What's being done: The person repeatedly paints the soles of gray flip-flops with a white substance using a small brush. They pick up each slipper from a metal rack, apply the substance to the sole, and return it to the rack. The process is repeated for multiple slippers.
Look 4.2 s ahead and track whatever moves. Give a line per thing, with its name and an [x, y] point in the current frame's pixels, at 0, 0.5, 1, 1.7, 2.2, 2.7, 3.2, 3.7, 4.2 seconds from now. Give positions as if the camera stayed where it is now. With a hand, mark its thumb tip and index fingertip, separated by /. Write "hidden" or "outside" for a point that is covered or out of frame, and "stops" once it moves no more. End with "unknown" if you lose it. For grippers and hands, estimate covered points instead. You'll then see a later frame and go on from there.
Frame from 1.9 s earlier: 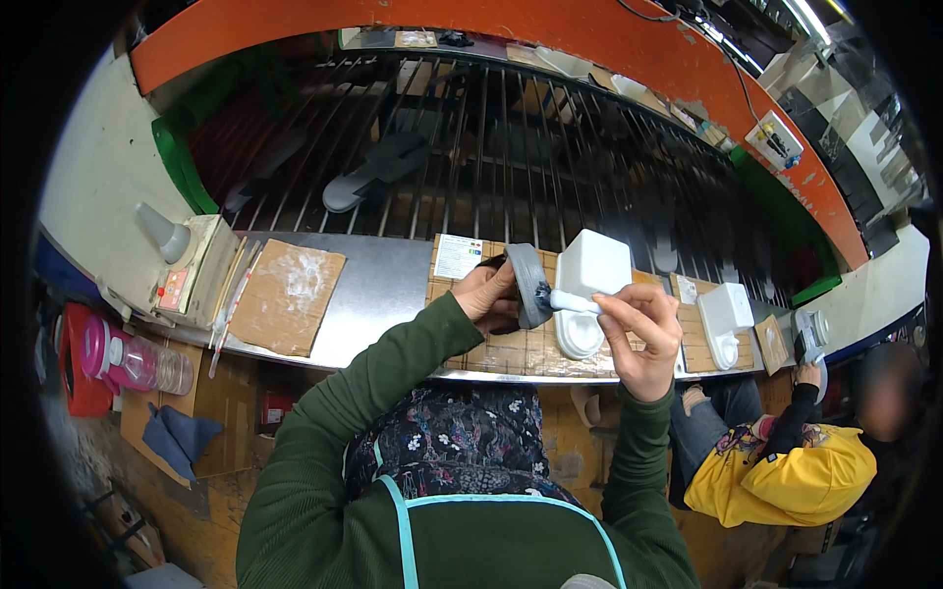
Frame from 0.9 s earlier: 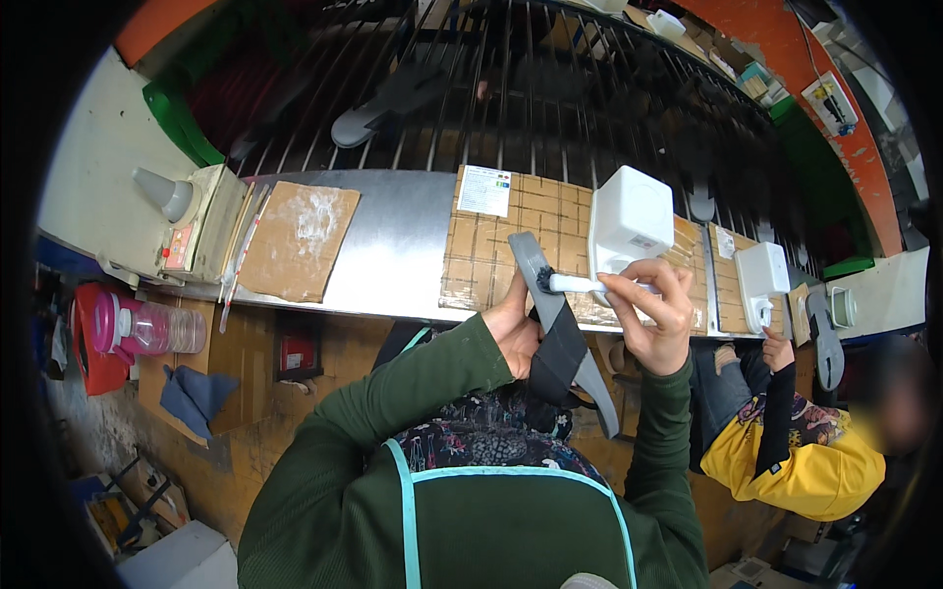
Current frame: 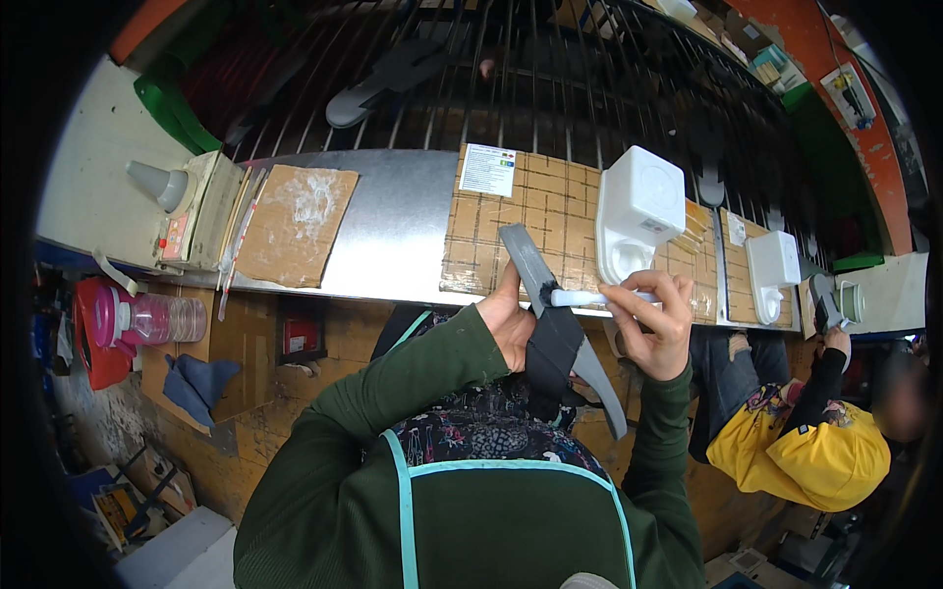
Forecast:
gray flip-flop with black strap: [560, 333] [563, 339] [561, 335] [554, 335] [518, 310] [477, 229] [448, 180] [416, 206] [460, 224]
small white brush with dark bristles: [589, 299] [601, 280] [592, 285] [571, 275] [565, 287] [641, 311] [576, 305] [639, 283] [642, 281]
left hand: [511, 242]/[576, 307] [522, 245]/[578, 310] [519, 245]/[577, 307] [538, 275]/[572, 295] [494, 252]/[531, 262] [388, 172]/[443, 174] [421, 207]/[395, 165] [388, 222]/[397, 195] [408, 240]/[419, 206]
right hand: [611, 306]/[607, 287] [621, 292]/[620, 272] [617, 293]/[610, 275] [592, 285]/[586, 268] [588, 293]/[585, 277] [592, 319]/[577, 321] [539, 318]/[539, 312] [650, 298]/[653, 299] [655, 295]/[657, 290]

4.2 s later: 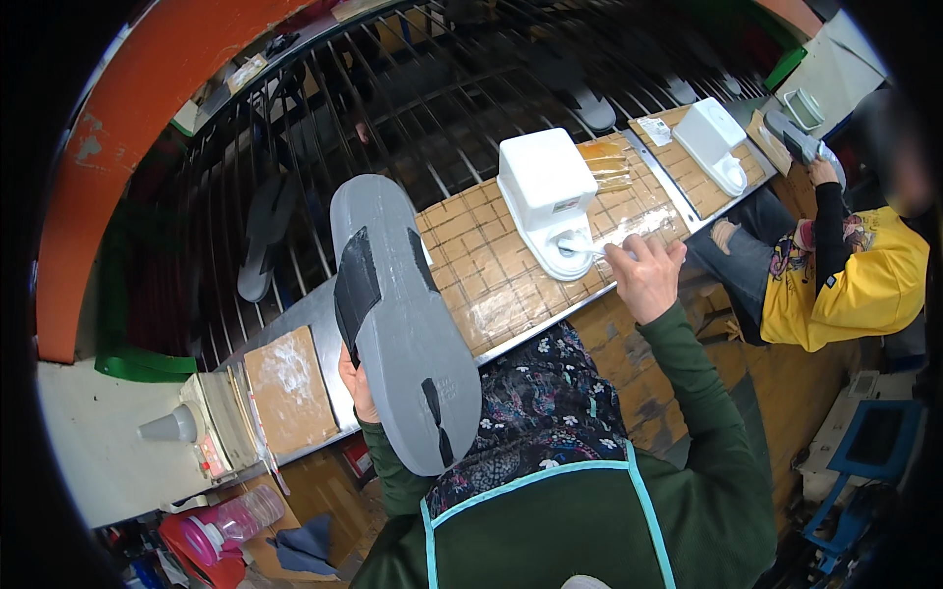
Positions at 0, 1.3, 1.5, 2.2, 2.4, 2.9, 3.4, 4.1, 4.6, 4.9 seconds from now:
gray flip-flop with black strap: [402, 321] [432, 311] [435, 312] [439, 314] [438, 313] [437, 312] [436, 306] [432, 290] [423, 272] [417, 264]
small white brush with dark bristles: [594, 250] [481, 293] [479, 278] [486, 266] [489, 272] [491, 284] [495, 290] [494, 297] [492, 303] [491, 308]
left hand: [371, 364]/[363, 329] [442, 349]/[421, 338] [444, 354]/[426, 343] [445, 356]/[426, 344] [442, 355]/[423, 344] [437, 355]/[416, 340] [432, 348]/[410, 324] [422, 326]/[404, 297] [413, 305]/[395, 281] [407, 292]/[389, 267]
right hand: [613, 254]/[612, 250] [497, 303]/[493, 286] [497, 291]/[496, 272] [513, 272]/[504, 254] [515, 277]/[506, 259] [520, 282]/[509, 265] [518, 286]/[506, 271] [515, 291]/[502, 276] [514, 299]/[499, 282] [513, 302]/[499, 287]

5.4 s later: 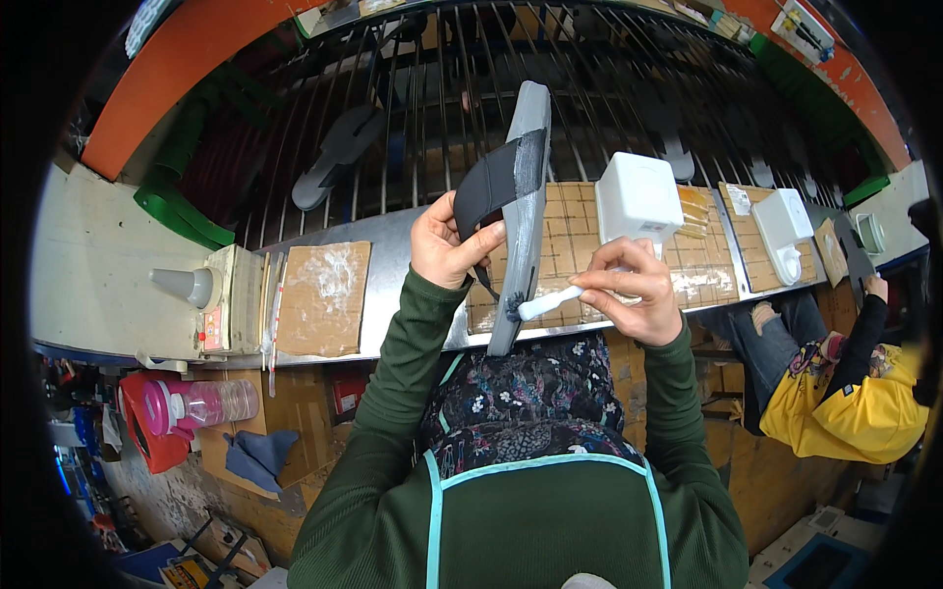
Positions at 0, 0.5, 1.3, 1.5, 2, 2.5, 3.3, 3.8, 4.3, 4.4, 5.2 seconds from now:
gray flip-flop with black strap: [516, 214] [511, 216] [478, 222] [478, 224] [487, 227] [489, 217] [533, 198] [548, 189] [481, 209] [474, 214] [451, 223]
small white brush with dark bristles: [560, 297] [565, 314] [583, 299] [578, 292] [576, 274] [585, 282] [613, 227] [612, 210] [530, 253] [532, 233] [488, 331]
left hand: [502, 225]/[488, 204] [492, 226]/[478, 200] [487, 233]/[454, 212] [489, 243]/[455, 220] [501, 254]/[465, 225] [498, 230]/[465, 205] [524, 174]/[508, 179] [528, 162]/[526, 181] [461, 225]/[471, 199] [453, 238]/[461, 209] [425, 248]/[447, 220]
right hand: [583, 299]/[577, 279] [582, 303]/[577, 285] [596, 315]/[592, 300] [593, 309]/[592, 292] [593, 289]/[594, 272] [601, 298]/[603, 281] [629, 247]/[632, 225] [640, 225]/[638, 205] [555, 270]/[553, 249] [550, 261]/[551, 237] [513, 340]/[510, 320]

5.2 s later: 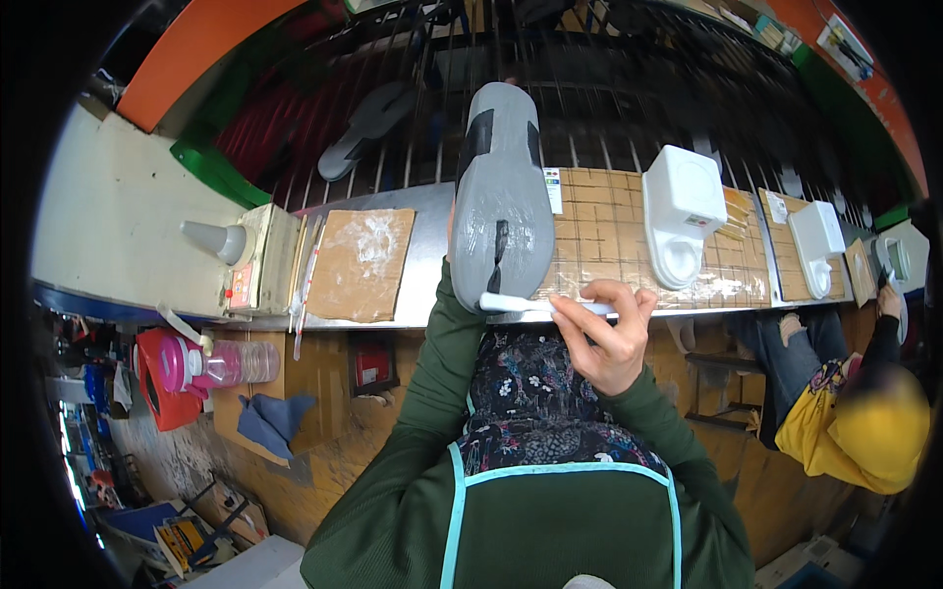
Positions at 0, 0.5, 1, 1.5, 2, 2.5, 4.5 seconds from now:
gray flip-flop with black strap: [501, 197] [522, 228] [501, 221] [487, 209] [465, 183] [437, 171] [490, 105]
small white brush with dark bristles: [533, 305] [590, 151] [586, 212] [594, 234] [628, 224] [632, 259] [595, 276]
left hand: [473, 219]/[498, 194] [496, 232]/[506, 198] [478, 241]/[484, 214] [468, 223]/[479, 202] [438, 196]/[455, 180] [414, 194]/[425, 178] [571, 127]/[557, 125]
right hand: [557, 318]/[558, 295] [607, 183]/[611, 161] [604, 240]/[605, 221] [615, 260]/[622, 236] [628, 247]/[622, 232] [632, 262]/[619, 260] [602, 285]/[581, 283]

